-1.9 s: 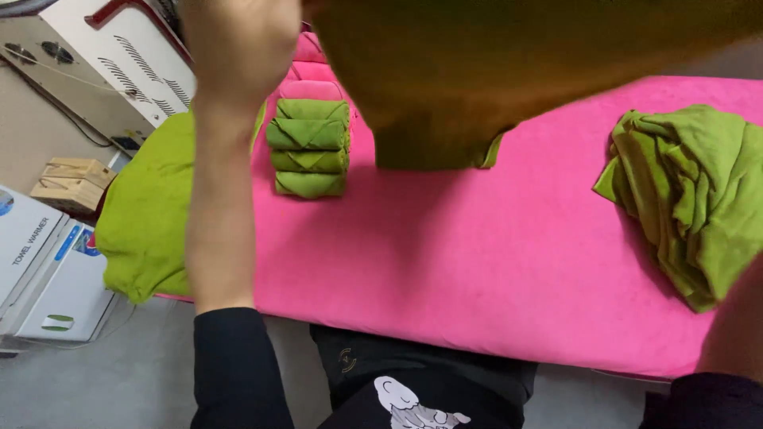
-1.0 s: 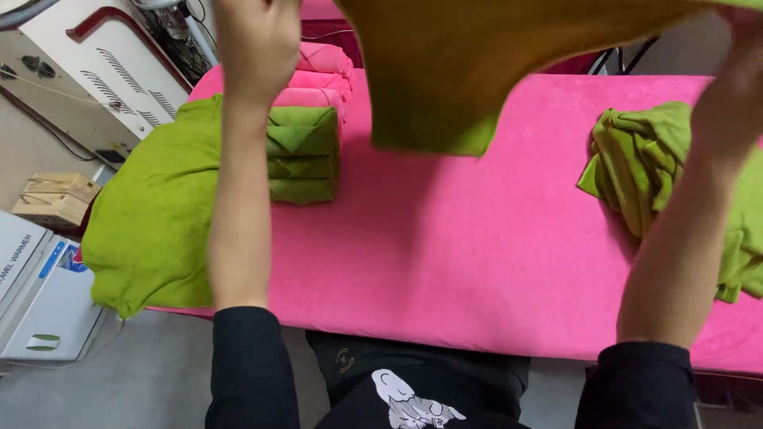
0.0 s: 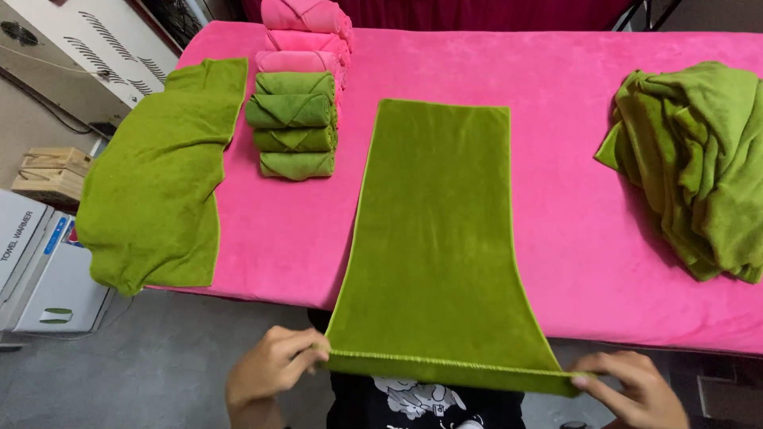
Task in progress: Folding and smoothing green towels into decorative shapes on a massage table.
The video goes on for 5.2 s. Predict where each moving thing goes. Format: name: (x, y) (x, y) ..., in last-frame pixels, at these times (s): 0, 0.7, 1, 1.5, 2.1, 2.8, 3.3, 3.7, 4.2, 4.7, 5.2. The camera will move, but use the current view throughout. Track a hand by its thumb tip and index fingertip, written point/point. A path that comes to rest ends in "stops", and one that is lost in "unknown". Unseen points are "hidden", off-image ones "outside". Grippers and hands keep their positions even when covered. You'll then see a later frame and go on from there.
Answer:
green towel: (436, 244) (436, 213) (438, 200) (437, 195) (437, 193) (440, 160) (453, 124) (453, 152) (454, 212) (450, 197) (440, 192)
left hand: (323, 348)/(326, 356) (369, 161)/(372, 162) (381, 131)/(380, 135) (395, 119)/(392, 119) (400, 115)/(399, 113) (363, 75)/(362, 69) (340, 62)/(338, 54) (329, 75)/(319, 63) (304, 151)/(299, 148) (358, 105)/(362, 98) (375, 108)/(381, 107)
right hand: (575, 380)/(571, 378) (525, 183)/(527, 181) (511, 152)/(514, 149) (497, 130)/(501, 126) (496, 128)/(500, 120) (562, 90)/(572, 79) (624, 70)/(633, 54) (638, 86)/(666, 68) (674, 172)/(707, 162) (571, 112)/(583, 101) (513, 118)/(521, 108)

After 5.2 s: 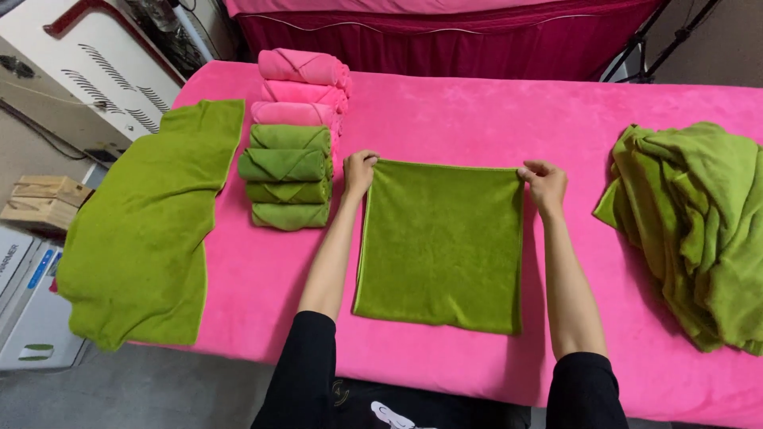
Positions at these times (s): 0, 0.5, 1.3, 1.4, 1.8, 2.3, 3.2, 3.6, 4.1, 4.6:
left hand: (375, 155)/(381, 154) (390, 172)/(395, 161) (440, 201)/(436, 183) (439, 204)/(434, 186) (439, 215)/(433, 196) (438, 230)/(432, 210) (436, 247)/(431, 225) (436, 244)/(432, 223) (448, 188)/(448, 170) (427, 177)/(418, 160)
right hand: (516, 169)/(525, 159) (502, 175)/(507, 161) (444, 199)/(450, 185) (444, 204)/(449, 190) (442, 217)/(448, 202) (441, 228)/(448, 212) (440, 244)/(446, 226) (439, 241)/(444, 224) (450, 191)/(452, 174) (469, 181)/(487, 167)

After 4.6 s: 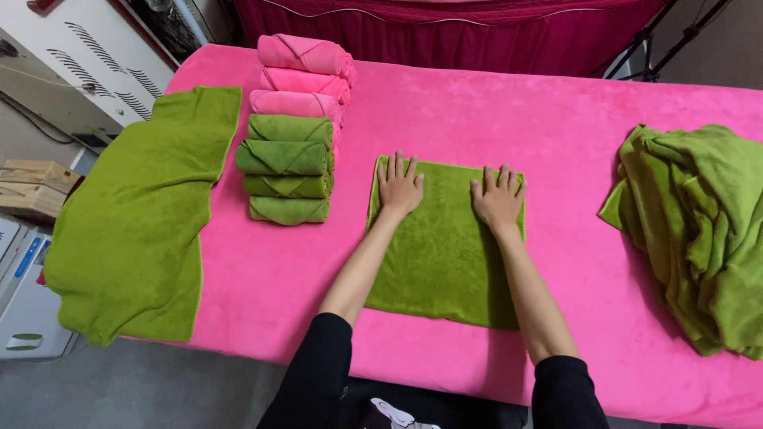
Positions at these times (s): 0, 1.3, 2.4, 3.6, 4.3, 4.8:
left hand: (425, 174)/(417, 155) (425, 215)/(408, 193) (418, 230)/(399, 207) (418, 255)/(401, 230) (417, 246)/(400, 223) (408, 245)/(393, 222)
right hand: (469, 179)/(487, 166) (442, 214)/(468, 198) (450, 239)/(478, 218) (458, 255)/(481, 237) (458, 258)/(481, 238) (458, 268)/(478, 247)

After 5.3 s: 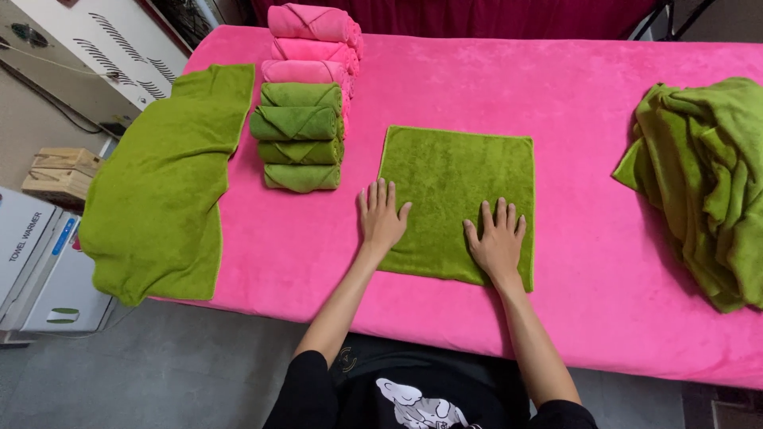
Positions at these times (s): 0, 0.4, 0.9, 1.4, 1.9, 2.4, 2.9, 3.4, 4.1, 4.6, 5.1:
left hand: (412, 202)/(394, 183) (430, 220)/(417, 195) (413, 223)/(409, 199) (468, 201)/(463, 177) (471, 227)/(470, 202) (472, 249)/(470, 219) (474, 271)/(476, 233) (466, 263)/(467, 231) (402, 236)/(393, 213) stops
right hand: (465, 218)/(484, 201) (465, 219)/(484, 202) (466, 219)/(484, 202) (475, 219)/(493, 207) (479, 232)/(495, 217) (479, 239)/(494, 222) (481, 257)/(496, 239) (481, 258)/(496, 241) (445, 234)/(457, 216) (445, 235)/(459, 213) (466, 242)/(486, 222)

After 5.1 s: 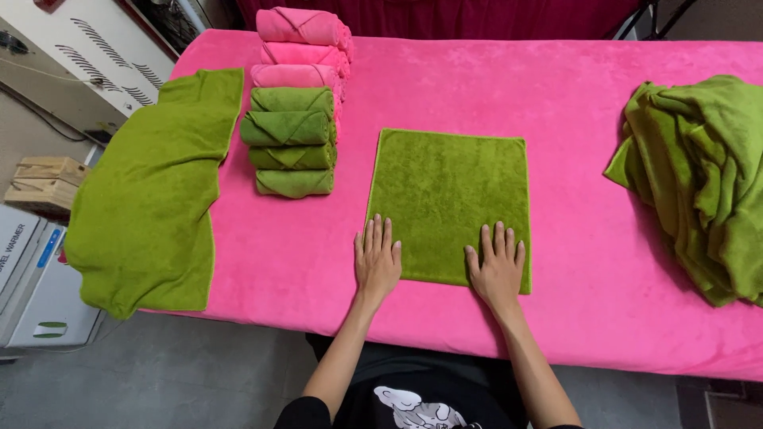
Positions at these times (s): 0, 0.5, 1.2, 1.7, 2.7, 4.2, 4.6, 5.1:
left hand: (399, 242)/(388, 219) (422, 231)/(409, 209) (441, 224)/(433, 202) (441, 223)/(433, 201) (440, 224)/(431, 203) (446, 253)/(447, 228) (407, 237)/(402, 215) (407, 237)/(401, 215)
right hand: (465, 247)/(484, 226) (459, 265)/(481, 236) (477, 223)/(494, 204) (478, 227)/(492, 211) (470, 247)/(484, 227) (472, 252)/(484, 231) (435, 240)/(446, 220) (456, 247)/(472, 225)

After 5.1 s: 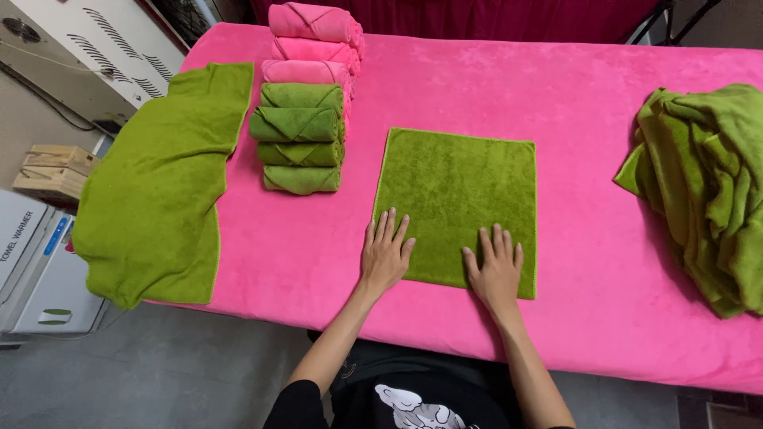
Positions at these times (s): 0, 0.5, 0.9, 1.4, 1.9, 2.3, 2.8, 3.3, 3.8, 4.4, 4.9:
left hand: (414, 239)/(408, 216) (438, 245)/(429, 221) (486, 280)/(488, 252) (453, 190)/(455, 172) (441, 159)/(437, 140) (430, 146)/(422, 129) (407, 132)/(403, 123) (410, 137)/(398, 130) (412, 132)/(402, 133) (416, 125)/(412, 122) (417, 127)/(415, 124)
right hand: (463, 250)/(479, 229) (479, 266)/(495, 247) (509, 271)/(522, 255) (468, 200)/(476, 182) (485, 161)/(498, 147) (489, 172)/(502, 158) (498, 150)/(509, 138) (445, 135)/(455, 124) (447, 117)/(460, 107) (425, 150)/(421, 154) (370, 196)/(365, 199)

